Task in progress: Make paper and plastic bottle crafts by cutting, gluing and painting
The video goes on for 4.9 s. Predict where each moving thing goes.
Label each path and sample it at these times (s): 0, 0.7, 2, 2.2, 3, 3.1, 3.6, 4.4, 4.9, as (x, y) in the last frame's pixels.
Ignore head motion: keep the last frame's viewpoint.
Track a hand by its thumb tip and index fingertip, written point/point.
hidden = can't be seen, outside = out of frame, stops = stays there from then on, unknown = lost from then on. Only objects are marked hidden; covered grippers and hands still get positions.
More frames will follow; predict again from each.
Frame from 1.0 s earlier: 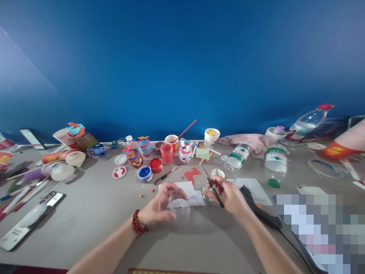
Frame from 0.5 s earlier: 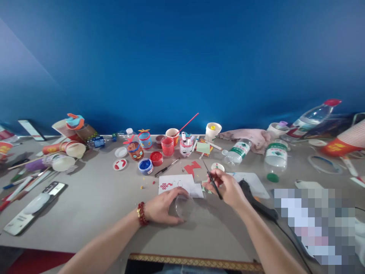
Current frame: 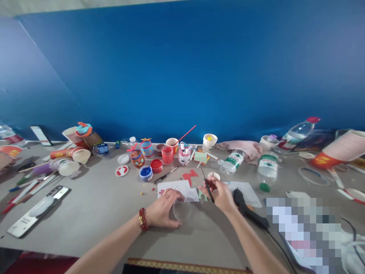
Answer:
clear cut plastic bottle section: (181, 210) (182, 207) (171, 205) (167, 203) (171, 203) (172, 206) (170, 204) (168, 186) (164, 181)
black-handled scissors: (208, 186) (208, 182) (186, 200) (186, 199) (209, 162) (206, 158) (199, 158) stops
left hand: (180, 226)/(185, 202) (184, 230)/(187, 199) (163, 206)/(184, 197) (158, 202)/(177, 198) (164, 207)/(178, 196) (165, 210)/(178, 198) (165, 210)/(176, 195) (170, 194)/(170, 177) (168, 184)/(164, 172)
right hand: (201, 186)/(206, 186) (203, 185)/(208, 186) (186, 209)/(195, 205) (181, 206)/(192, 206) (211, 170)/(211, 169) (208, 165)/(208, 163) (195, 180)/(195, 179) (189, 205)/(182, 193) (193, 196)/(188, 187)

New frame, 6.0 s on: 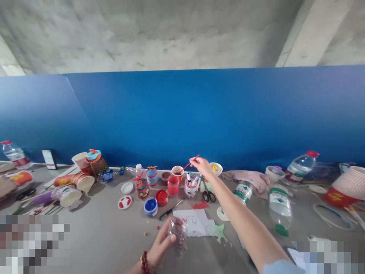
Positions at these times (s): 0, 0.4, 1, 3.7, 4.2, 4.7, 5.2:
long red paintbrush: (190, 163) (181, 162) hidden (183, 162) (185, 157) (190, 155) (190, 155)
right hand: (189, 161)/(190, 161) (179, 162)/(179, 159) unknown

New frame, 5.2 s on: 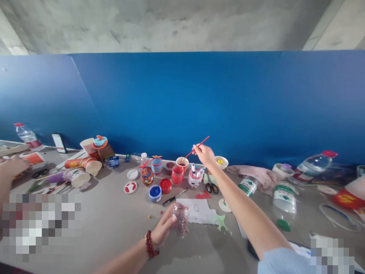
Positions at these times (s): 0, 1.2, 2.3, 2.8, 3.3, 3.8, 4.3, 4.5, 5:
clear cut plastic bottle section: (181, 220) (182, 219) (188, 234) stops
long red paintbrush: (197, 147) (199, 149) (172, 178) (169, 177) stops
left hand: (176, 216)/(184, 210) (180, 223)/(185, 210) (180, 245)/(190, 226) stops
right hand: (193, 147)/(192, 152) (198, 146)/(196, 152) (172, 175)/(169, 180) (168, 174)/(167, 182) (166, 175)/(167, 183) stops

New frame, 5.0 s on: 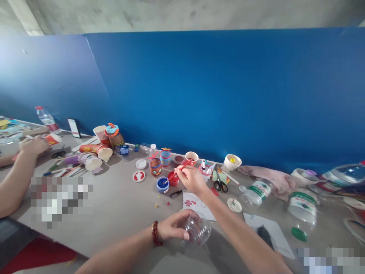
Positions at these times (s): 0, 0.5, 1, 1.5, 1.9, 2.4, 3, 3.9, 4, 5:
clear cut plastic bottle section: (197, 230) (198, 231) (198, 231) (197, 230) (190, 221) (185, 202) (187, 203) (185, 202) stops
long red paintbrush: (178, 171) (178, 169) (179, 171) (179, 169) (199, 165) (247, 204) (244, 209) (247, 210) stops
left hand: (189, 240)/(198, 222) (189, 242)/(199, 223) (189, 241)/(199, 222) (188, 241)/(199, 223) (184, 212)/(196, 208) (180, 200)/(189, 194) (181, 202)/(188, 194) (178, 201)/(187, 194) stops
right hand: (176, 168)/(177, 179) (177, 167)/(175, 175) (177, 167)/(177, 177) (177, 167)/(178, 177) (203, 160)/(195, 164) (260, 204)/(253, 203) (253, 209)/(246, 208) (258, 210)/(251, 209) stops

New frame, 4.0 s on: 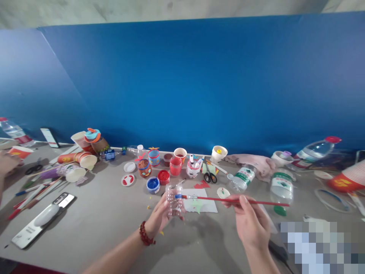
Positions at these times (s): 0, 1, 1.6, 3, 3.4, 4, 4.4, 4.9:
right hand: (241, 199)/(235, 198) (240, 199)/(235, 198) (235, 199)/(230, 201) (234, 201)/(228, 204) (235, 200)/(229, 202) (237, 197)/(232, 198) (236, 196)/(231, 196) (235, 197)/(229, 200)

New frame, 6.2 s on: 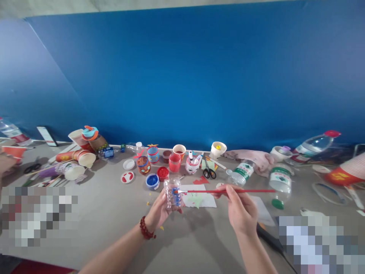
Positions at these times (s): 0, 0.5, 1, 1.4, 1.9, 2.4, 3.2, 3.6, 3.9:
left hand: (166, 194)/(175, 187) (167, 194)/(175, 186) (167, 195)/(176, 188) (167, 196)/(176, 189) (168, 196)/(175, 189) (167, 196)/(175, 188) (162, 194)/(176, 192) (161, 191)/(177, 191) (159, 191)/(177, 189)
right hand: (229, 190)/(223, 190) (227, 192)/(220, 192) (229, 191)/(220, 192) (228, 190)/(219, 191) (227, 190)/(219, 191) (228, 189)/(221, 190) (232, 188)/(226, 190) (233, 188)/(227, 188) (235, 188)/(230, 188)

